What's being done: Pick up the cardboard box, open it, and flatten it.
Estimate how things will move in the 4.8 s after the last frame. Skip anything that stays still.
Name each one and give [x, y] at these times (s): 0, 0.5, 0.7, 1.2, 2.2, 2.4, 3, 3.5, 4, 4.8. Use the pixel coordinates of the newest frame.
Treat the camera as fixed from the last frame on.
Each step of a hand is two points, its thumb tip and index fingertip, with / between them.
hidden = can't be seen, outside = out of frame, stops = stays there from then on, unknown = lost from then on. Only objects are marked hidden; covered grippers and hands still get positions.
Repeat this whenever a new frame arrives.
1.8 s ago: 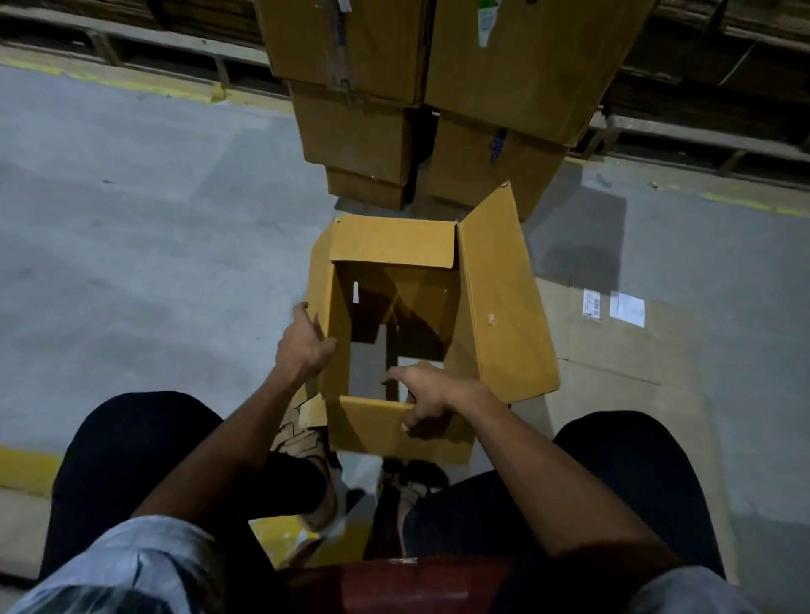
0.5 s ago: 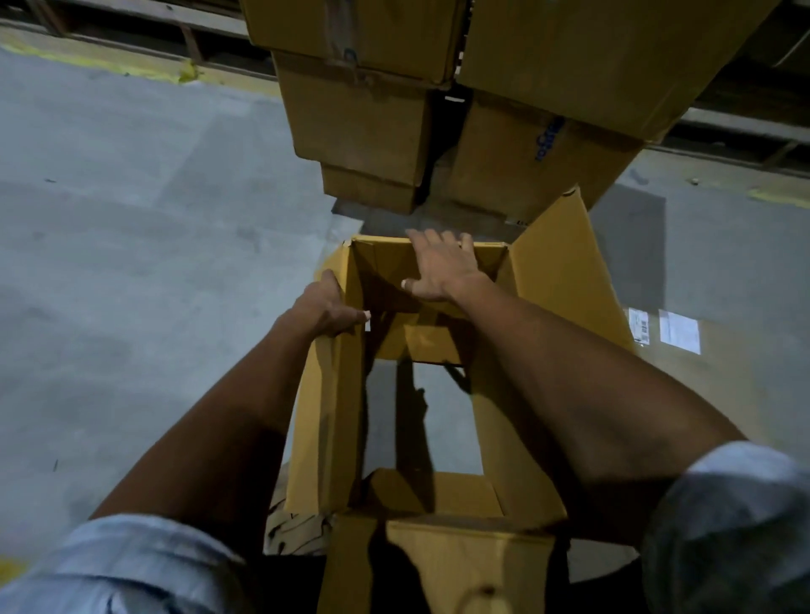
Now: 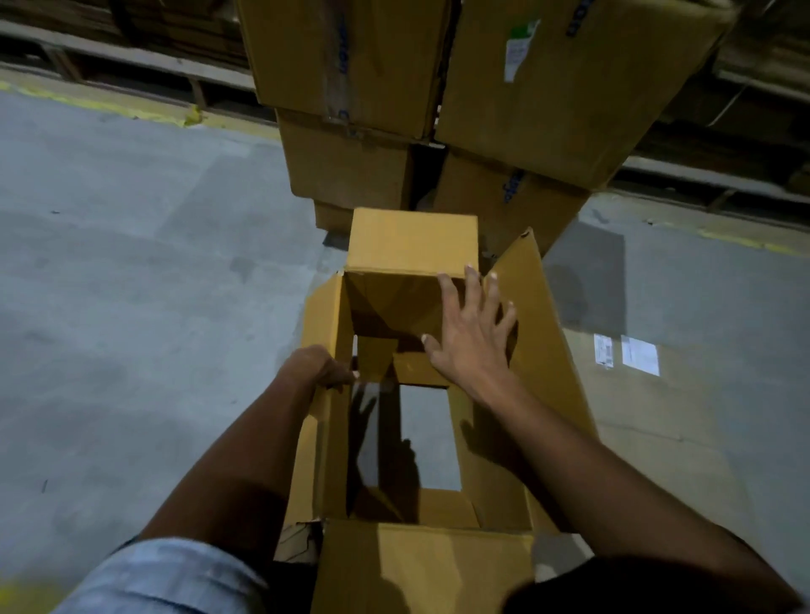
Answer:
small brown cardboard box: [418, 411] [438, 415] [438, 417] [435, 409] [454, 383] [479, 356] [503, 377] [498, 334] [498, 358] [462, 380]
left hand: [359, 376]/[325, 379] [370, 420]/[333, 422] [370, 367]/[345, 402] [355, 359]/[269, 346] [397, 302]/[376, 314] [436, 303]/[413, 314] [535, 378]/[503, 325] [449, 419]/[491, 298] [466, 336]/[488, 274] [476, 358]/[463, 344]
right hand: [424, 336]/[446, 274] [543, 336]/[568, 322] [520, 344]/[530, 342] [542, 333]/[534, 337] [599, 302]/[588, 288] [596, 281]/[604, 276] [541, 318]/[542, 308] [547, 298]/[547, 293] [530, 309]/[529, 305] [561, 252]/[587, 214]

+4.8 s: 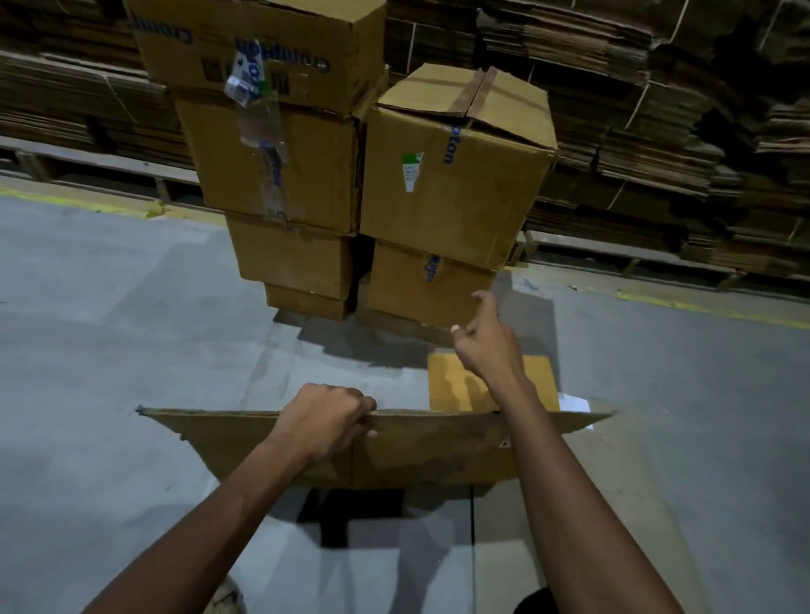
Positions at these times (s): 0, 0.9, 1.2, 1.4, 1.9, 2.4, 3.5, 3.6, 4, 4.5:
small brown cardboard box: [373, 446] [372, 446] [417, 439] [513, 429] [796, 489] [644, 555] [580, 552] [590, 553] [588, 513] [588, 513]
left hand: [381, 424]/[371, 411] [377, 421]/[358, 413] [434, 408]/[418, 393] [526, 388]/[524, 369] [763, 415]/[766, 413] [536, 473]/[536, 442] [484, 463]/[473, 449] [483, 443]/[473, 430] [466, 269]/[461, 269] [386, 176]/[358, 182]
right hand: [454, 325]/[474, 292] [414, 426]/[414, 400] [479, 412]/[481, 402] [586, 406]/[582, 381] outside [599, 496]/[592, 501] [482, 535]/[479, 501] [477, 506]/[476, 463] [495, 267]/[516, 238] [507, 189]/[531, 215]

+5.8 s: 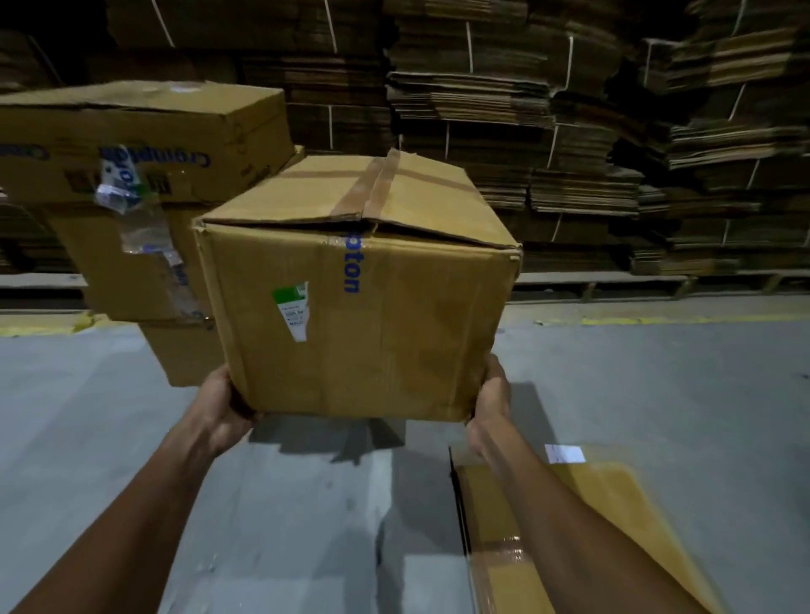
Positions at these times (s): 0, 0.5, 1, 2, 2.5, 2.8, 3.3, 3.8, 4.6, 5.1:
large cardboard box with green-white sticker: [361, 297] [334, 372] [287, 504] [246, 600] [266, 575] [252, 601] [279, 592] [270, 580] outside outside

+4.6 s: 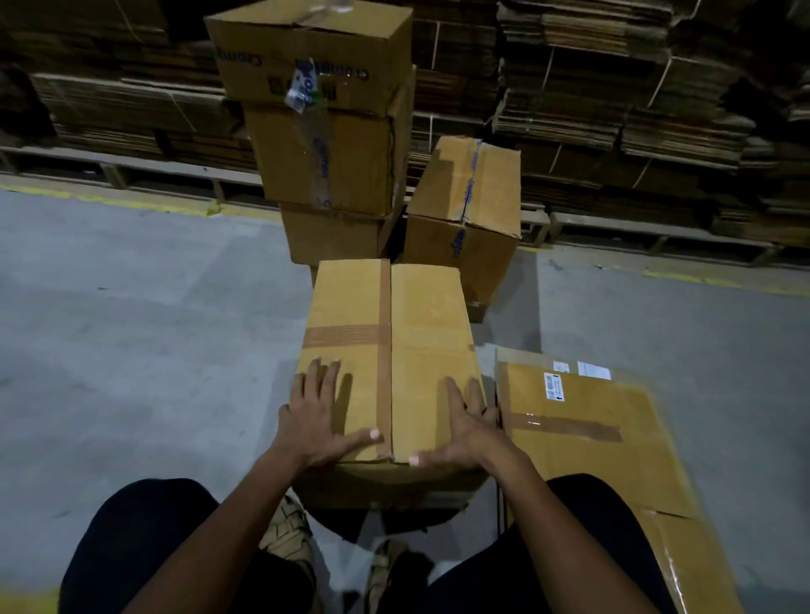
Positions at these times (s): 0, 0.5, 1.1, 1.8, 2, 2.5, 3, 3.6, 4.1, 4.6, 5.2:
large cardboard box with green-white sticker: [386, 386] [384, 388] [400, 385] [403, 386] [393, 377] [382, 377] [384, 380] [380, 373] [382, 390] [380, 406] [380, 390]
left hand: [380, 431]/[335, 359] [363, 465]/[333, 372] [361, 473]/[334, 377] [349, 426]/[366, 385] [326, 401]/[356, 377] [235, 395]/[231, 345] [300, 402]/[263, 398] [261, 341]/[287, 376] [314, 436]/[316, 400] [310, 411]/[300, 385] [346, 340]/[322, 297]
right hand: [411, 464]/[450, 375] [419, 437]/[473, 360] [532, 421]/[591, 443] [477, 421]/[483, 374] [432, 405]/[446, 370] [433, 405]/[456, 376] [423, 396]/[445, 366] [465, 325]/[459, 349] [423, 444]/[427, 388] [381, 525]/[374, 463] [359, 385]/[370, 361]

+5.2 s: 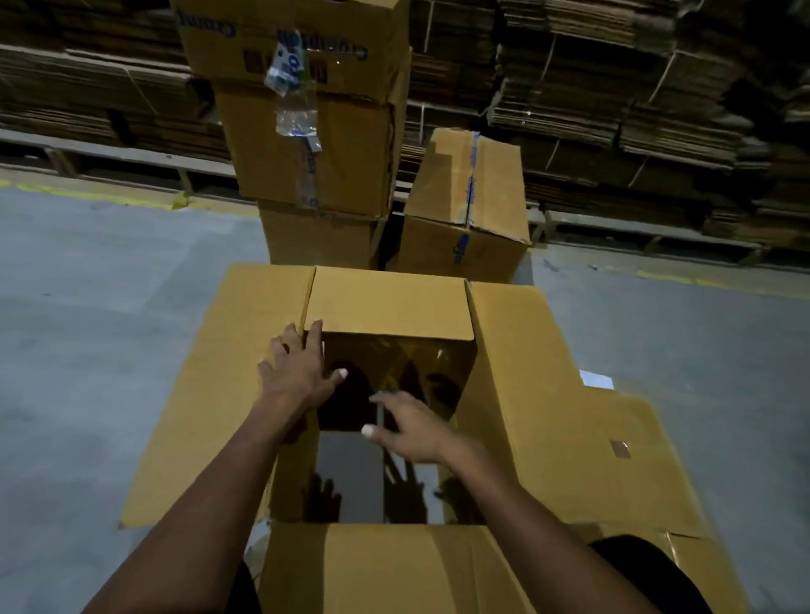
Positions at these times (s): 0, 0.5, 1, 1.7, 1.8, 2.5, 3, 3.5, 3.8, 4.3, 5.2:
large cardboard box with green-white sticker: [386, 430] [384, 415] [381, 405] [391, 410] [392, 407] [393, 408] [388, 405] [390, 414] [402, 413] [406, 405] [485, 397]
left hand: [344, 371]/[313, 318] [319, 373]/[285, 324] [309, 370]/[262, 329] [316, 390]/[282, 387] [319, 374]/[285, 389] [278, 352]/[184, 343] [223, 370]/[175, 380] [217, 354]/[174, 368] [261, 348]/[217, 358] [312, 310]/[290, 324] [427, 354]/[440, 322]
right hand: [362, 428]/[372, 393] [354, 322]/[363, 265] [342, 292]/[363, 249] [477, 371]/[514, 331] [502, 367]/[554, 349] [514, 371]/[564, 375] [547, 382]/[592, 379] [551, 396]/[597, 392] [571, 366]/[620, 353] [547, 357]/[555, 376] [623, 335]/[598, 351]

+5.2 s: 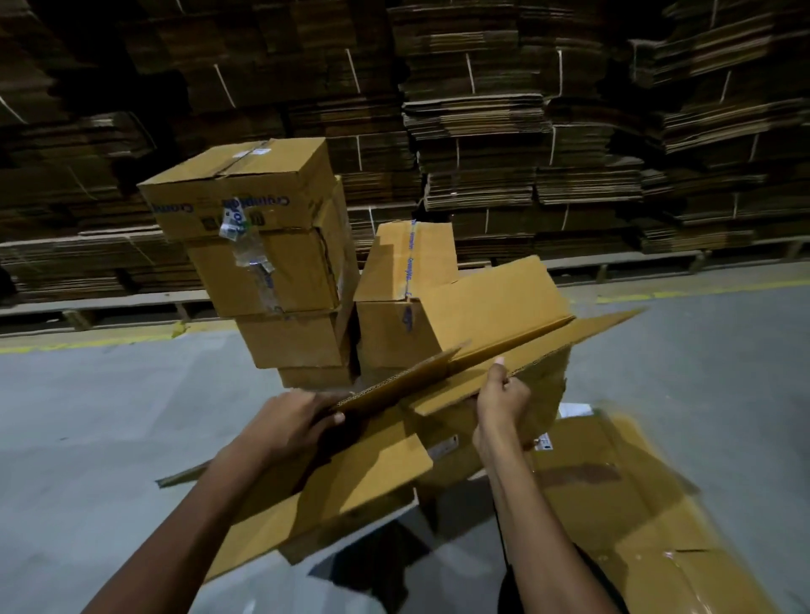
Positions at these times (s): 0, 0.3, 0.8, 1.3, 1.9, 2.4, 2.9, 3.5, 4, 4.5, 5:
large cardboard box with green-white sticker: [399, 437] [409, 449] [394, 447] [390, 445] [409, 458] [409, 470] [429, 453] [746, 469] [648, 532] [595, 539] [575, 534]
left hand: [344, 411]/[355, 384] [349, 442]/[360, 416] [378, 509]/[360, 411] [356, 474]/[350, 423] [401, 443]/[394, 429] [404, 459]/[388, 452] [421, 404]/[403, 398] [736, 356]/[721, 352] [517, 489]/[544, 456] [487, 501]/[471, 500] [483, 495]/[485, 521]
right hand: [498, 363]/[482, 380] [454, 370]/[462, 386] [410, 398]/[417, 390] [410, 397]/[417, 393] [427, 384]/[432, 432] [422, 424]/[432, 409] [476, 396]/[475, 378] outside [586, 526]/[571, 514] [514, 529]/[515, 505] [501, 595]/[490, 549]

